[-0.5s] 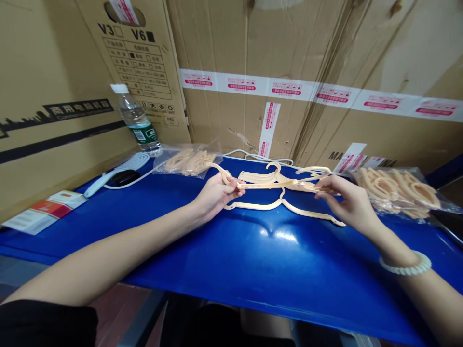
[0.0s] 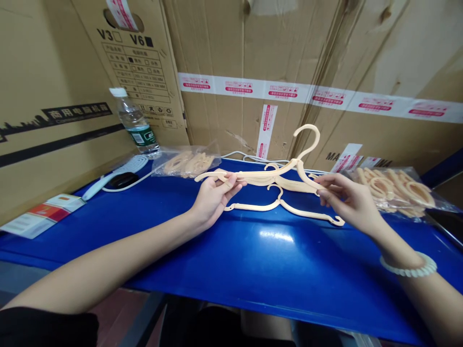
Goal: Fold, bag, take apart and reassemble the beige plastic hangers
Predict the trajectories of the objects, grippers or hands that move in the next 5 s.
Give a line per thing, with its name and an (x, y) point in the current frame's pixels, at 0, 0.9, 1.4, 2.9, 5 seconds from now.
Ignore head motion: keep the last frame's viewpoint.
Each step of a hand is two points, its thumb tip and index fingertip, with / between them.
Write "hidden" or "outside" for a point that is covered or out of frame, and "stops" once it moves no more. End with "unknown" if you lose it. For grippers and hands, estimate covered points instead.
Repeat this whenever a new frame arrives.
beige plastic hanger: (295, 163) (282, 216) (281, 206) stops
left hand: (238, 175)/(233, 176) (270, 258)/(274, 236) (267, 247)/(270, 216) (260, 227)/(255, 207) (264, 241)/(270, 223)
right hand: (318, 191)/(316, 184) (319, 227)/(320, 226) (314, 222)/(316, 223) (337, 178)/(348, 184) unknown

